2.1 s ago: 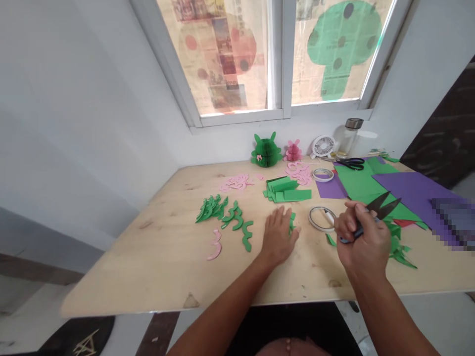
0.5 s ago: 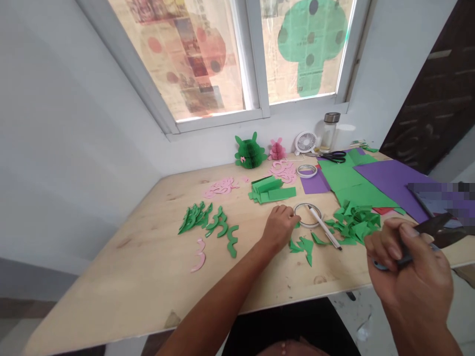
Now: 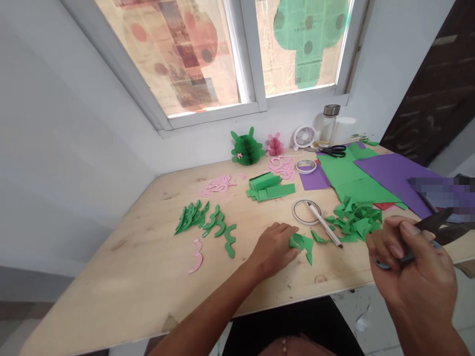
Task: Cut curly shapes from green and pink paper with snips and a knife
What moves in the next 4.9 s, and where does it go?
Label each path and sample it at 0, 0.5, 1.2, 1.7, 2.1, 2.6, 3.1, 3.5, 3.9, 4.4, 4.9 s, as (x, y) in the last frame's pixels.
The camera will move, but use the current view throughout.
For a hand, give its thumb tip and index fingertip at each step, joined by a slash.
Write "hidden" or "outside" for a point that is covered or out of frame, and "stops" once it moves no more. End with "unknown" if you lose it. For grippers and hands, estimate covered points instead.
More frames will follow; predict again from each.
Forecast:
blue-handled thread snips: (422, 241) (427, 244) (419, 240) (414, 243) (397, 242) (395, 249) (398, 257) (378, 249) (350, 242) (315, 228) (283, 206)
folded green paper strip: (281, 190) (281, 190) (281, 190) (281, 190) (281, 190) (281, 190) (281, 190) (281, 190) (282, 191) (277, 184) (267, 199)
small bunch of green paper scraps: (303, 245) (319, 244) (325, 239) (334, 240) (320, 241) (322, 239) (321, 236) (308, 235) stops
left hand: (295, 250)/(300, 235) (314, 241)/(318, 242) (314, 245)/(330, 228) (330, 236)/(332, 238) (308, 246)/(308, 246) (313, 241)/(312, 241) (309, 241)/(308, 246) (298, 222)/(298, 222) (270, 192)/(270, 191) (263, 190)/(265, 193) (251, 217)/(257, 221)
right hand: (396, 222)/(390, 224) (399, 226)/(392, 228) (394, 228)/(389, 231) (390, 228)/(383, 231) (376, 228)/(369, 231) (374, 232)/(366, 234) (376, 238)/(368, 241) (358, 232)/(352, 235) (333, 228)/(328, 231) (302, 216)/(299, 219) (266, 200)/(273, 210)

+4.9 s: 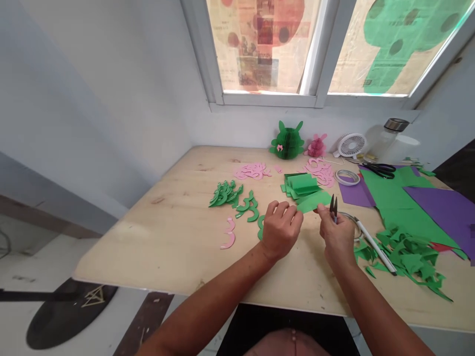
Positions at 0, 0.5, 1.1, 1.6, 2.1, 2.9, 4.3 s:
blue-handled thread snips: (334, 215) (324, 210) (323, 210) (317, 213) (311, 210) (293, 224) (297, 224)
folded green paper strip: (312, 202) (304, 203) (299, 208) (297, 211) (242, 205) (265, 264) (279, 257)
left hand: (296, 215)/(298, 221) (285, 205)/(284, 197) (293, 215)/(290, 218) (295, 217)/(293, 222) (251, 199)/(249, 201) (274, 252)/(273, 257) (275, 256)/(266, 246)
right hand: (318, 204)/(318, 215) (307, 202)/(321, 218) (305, 201)/(311, 208) (299, 207)/(306, 212) (300, 210)/(298, 211) (291, 225)/(289, 220) (297, 273)/(305, 285)

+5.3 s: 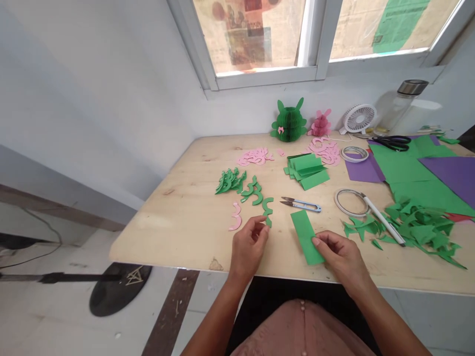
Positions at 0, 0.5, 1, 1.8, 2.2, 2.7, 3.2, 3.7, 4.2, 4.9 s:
pink curly paper template: (237, 217) (237, 217) (237, 217) (237, 217) (237, 217) (236, 219) (238, 218) (269, 230) (296, 236) (297, 238)
left hand: (268, 229)/(268, 220) (257, 228)/(262, 225) (224, 204)/(228, 206) (228, 217)/(232, 216) (229, 216)/(233, 217) (230, 218)/(232, 219) (235, 217)/(233, 220) (266, 227)/(261, 229) (292, 232)/(292, 234) (293, 233)/(295, 235)
right hand: (312, 240)/(311, 247) (314, 240)/(312, 245) (312, 242)/(312, 248) (311, 243)/(310, 248) (311, 242)/(310, 248) (311, 241)/(310, 247) (310, 241)/(309, 248) (308, 241)/(307, 247) (303, 239)/(298, 246) (303, 241)/(300, 249)

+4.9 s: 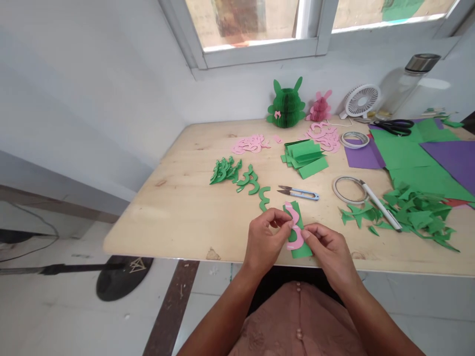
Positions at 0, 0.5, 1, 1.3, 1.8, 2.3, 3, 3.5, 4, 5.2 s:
folded green paper strip: (298, 229) (299, 229) (304, 234) (303, 233) (306, 233) (308, 236) (309, 238) (309, 238) (309, 240) (305, 233)
pink curly paper template: (295, 227) (298, 227) (303, 230) (302, 230) (305, 231) (307, 234) (307, 237) (308, 237) (307, 239) (304, 233)
left hand: (291, 223)/(292, 225) (298, 220)/(293, 230) (306, 225)/(303, 234) (304, 223)/(301, 232) (304, 224)/(302, 236) (300, 218)/(300, 224) (299, 218)/(299, 225) (299, 219)/(301, 225) (301, 220)/(301, 227) (296, 214)/(297, 221)
right hand: (300, 231)/(297, 237) (304, 230)/(301, 239) (304, 219)/(303, 227) (303, 218)/(305, 224) (302, 217)/(306, 225) (301, 219)/(303, 224) (302, 221)/(305, 228) (302, 222)/(304, 227) (302, 223)/(304, 229) (299, 227)/(303, 237)

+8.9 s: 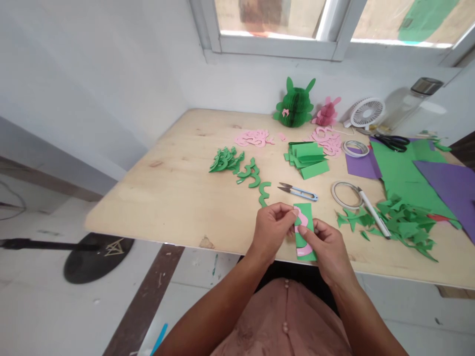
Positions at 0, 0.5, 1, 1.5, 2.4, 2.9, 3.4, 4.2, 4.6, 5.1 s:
folded green paper strip: (305, 232) (305, 233) (304, 233) (304, 234) (305, 231) (303, 232) (303, 231) (300, 216) stops
pink curly paper template: (304, 231) (303, 232) (303, 233) (303, 233) (302, 229) (302, 230) (302, 229) (299, 216) stops
left hand: (302, 210)/(299, 218) (303, 209)/(300, 220) (303, 207)/(298, 219) (301, 208)/(295, 219) (293, 208)/(292, 218) (302, 226)/(295, 236) (297, 227)/(296, 236) (293, 214)/(294, 222) stops

